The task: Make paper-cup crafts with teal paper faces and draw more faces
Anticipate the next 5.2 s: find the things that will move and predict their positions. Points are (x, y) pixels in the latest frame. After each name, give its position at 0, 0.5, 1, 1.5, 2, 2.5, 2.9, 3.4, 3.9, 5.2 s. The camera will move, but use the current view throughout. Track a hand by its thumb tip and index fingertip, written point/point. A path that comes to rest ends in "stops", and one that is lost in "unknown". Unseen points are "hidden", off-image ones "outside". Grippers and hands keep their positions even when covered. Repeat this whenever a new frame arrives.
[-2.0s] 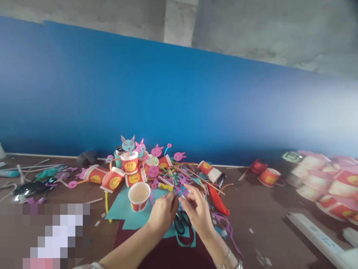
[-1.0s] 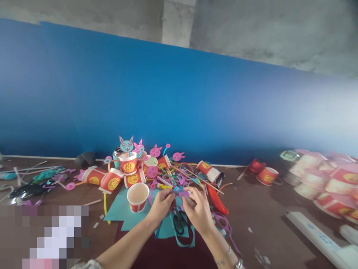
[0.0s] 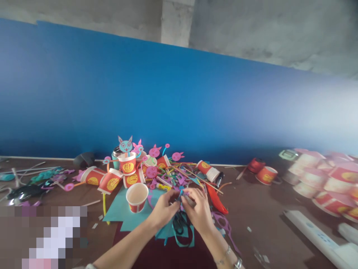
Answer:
bunch of blue bendy straws: (178, 196) (175, 200) (167, 211) (173, 199) (173, 195) (171, 191) (169, 187) hidden hidden hidden
black-handled scissors: (179, 222) (179, 222) (179, 222) (179, 222) (179, 222) (178, 218) (183, 213) (190, 201) stops
small roll of clear tape: (189, 200) (184, 203) (186, 203) (187, 202) (189, 200) (179, 198) (173, 204) (170, 194) (166, 188) hidden
left hand: (180, 201)/(182, 199) (177, 194)/(179, 200) (179, 190)/(177, 194) (182, 197)/(182, 197) (178, 191)/(177, 197) (174, 192)/(174, 195) (172, 190)/(174, 189) (171, 183)/(173, 184) (169, 180)/(173, 180) (180, 180)/(183, 179)
right hand: (183, 196)/(182, 193) (182, 203)/(178, 193) (186, 198)/(182, 192) (183, 201)/(180, 191) (184, 198)/(181, 190) (184, 226)/(180, 211) (193, 222)/(183, 209) (193, 209)/(186, 198) (191, 209)/(186, 198) (191, 203)/(188, 197)

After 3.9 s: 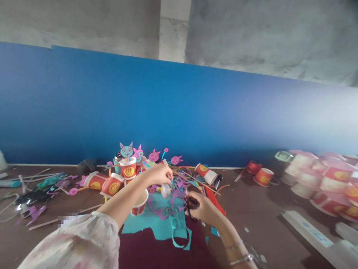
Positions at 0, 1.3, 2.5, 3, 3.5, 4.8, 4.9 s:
bunch of blue bendy straws: hidden hidden (165, 217) (170, 209) stops
left hand: (168, 183)/(172, 183) (179, 182)/(181, 182) (176, 191)/(177, 197) (181, 204)/(180, 198) (171, 208)/(178, 202) (178, 203)/(180, 208) (179, 203)/(181, 207)
right hand: (190, 211)/(185, 200) (189, 205)/(186, 199) (187, 200)/(188, 199) (179, 198)/(184, 207) (179, 196)/(182, 208) (178, 199)/(184, 190) (179, 199)/(184, 190)

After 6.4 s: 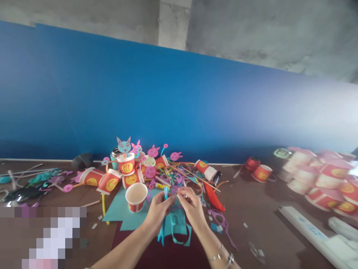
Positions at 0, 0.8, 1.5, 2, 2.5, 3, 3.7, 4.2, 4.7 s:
bunch of blue bendy straws: (164, 214) (166, 209) (171, 214) (171, 219) (175, 213) (175, 214) (171, 196) (165, 192) (167, 183)
left hand: (177, 195)/(174, 198) (178, 195)/(178, 198) (181, 196)/(180, 204) (184, 198)/(184, 210) (183, 198)/(184, 203) (186, 201)/(185, 207) (169, 201)/(166, 207) (154, 198)/(154, 198) (140, 203)/(125, 180)
right hand: (178, 193)/(176, 193) (184, 190)/(183, 192) (180, 192)/(179, 195) (179, 193)/(178, 195) (185, 188)/(182, 188) (181, 193)/(180, 196) (174, 185)/(176, 181) (162, 199)/(164, 196) (166, 173)/(168, 173)

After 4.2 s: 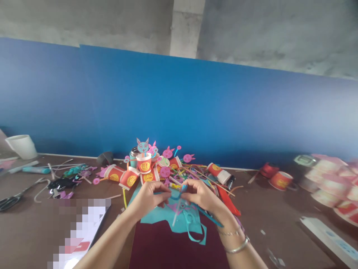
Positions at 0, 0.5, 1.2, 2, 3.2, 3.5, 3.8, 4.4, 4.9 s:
red paper cup: (153, 195) (153, 194) (161, 202) (161, 206) (162, 214) (161, 216) (157, 207) (160, 213) (160, 214)
bunch of blue bendy straws: (182, 191) (184, 183) (158, 198) (164, 198) (157, 198) (157, 202) (159, 197) hidden hidden
left hand: (173, 195)/(171, 196) (157, 200)/(143, 178) (163, 211)/(159, 191) (165, 215)/(164, 194) (170, 223)/(167, 198) (171, 224)/(167, 201) (164, 215)/(159, 194) (170, 229)/(165, 199) (172, 230)/(168, 201)
right hand: (179, 197)/(181, 194) (183, 173)/(184, 174) (170, 197)/(167, 195) (171, 201)/(167, 201) (162, 202)/(156, 197) (160, 205)/(157, 205) (163, 201)/(162, 209) (172, 213)/(164, 215) (170, 207)/(162, 210)

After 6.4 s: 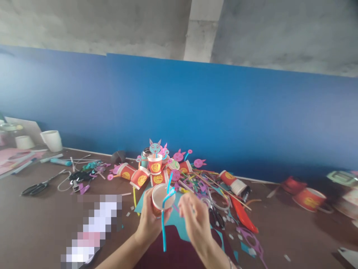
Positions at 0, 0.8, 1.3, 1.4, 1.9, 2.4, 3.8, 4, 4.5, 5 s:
red paper cup: (162, 200) (174, 212) (173, 209) (173, 210) (177, 213) (176, 213) (173, 218) (172, 219) (171, 216) (173, 219)
bunch of blue bendy straws: (165, 203) (180, 219) (180, 222) (181, 226) (183, 231) (173, 225) (168, 223) (168, 222) (167, 219) (168, 223)
left hand: (169, 208)/(160, 190) (174, 220)/(172, 198) (167, 215)/(169, 195) (166, 215)/(171, 195) (167, 219)/(175, 198) (178, 226)/(172, 200) (179, 232)/(176, 206) (177, 232)/(177, 208) (178, 230)/(176, 204) (177, 236)/(178, 207)
right hand: (181, 200)/(178, 210) (188, 180)/(187, 192) (182, 189)/(183, 205) (178, 198)/(182, 214) (179, 201)/(181, 215) (181, 191)/(184, 204) (180, 216)/(178, 216) stops

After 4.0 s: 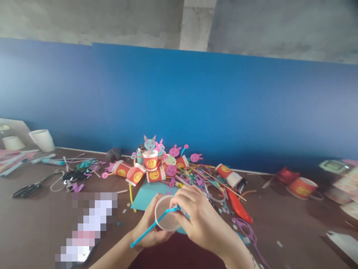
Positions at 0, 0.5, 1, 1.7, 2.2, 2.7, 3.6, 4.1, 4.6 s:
red paper cup: (167, 214) (166, 211) (168, 214) (168, 213) (168, 212) (167, 206) (166, 205) (170, 214) (169, 205)
bunch of blue bendy straws: (162, 217) (161, 214) (162, 218) (161, 217) (163, 214) (165, 196) (167, 194) (168, 204) (169, 192)
left hand: (173, 226)/(172, 203) (173, 224)/(172, 199) (172, 229)/(173, 202) (173, 229)/(172, 200) (174, 227)/(173, 198) (168, 211)/(168, 200) (169, 212)/(170, 200) (176, 232)/(178, 207) (170, 210)/(170, 197)
right hand: (174, 211)/(172, 212) (178, 210)/(172, 213) (176, 211)/(174, 213) (174, 209)/(172, 211) (176, 210)/(171, 213) (172, 208)/(168, 182) (173, 199)/(171, 177) (176, 204)/(169, 194) (183, 187)/(182, 175)

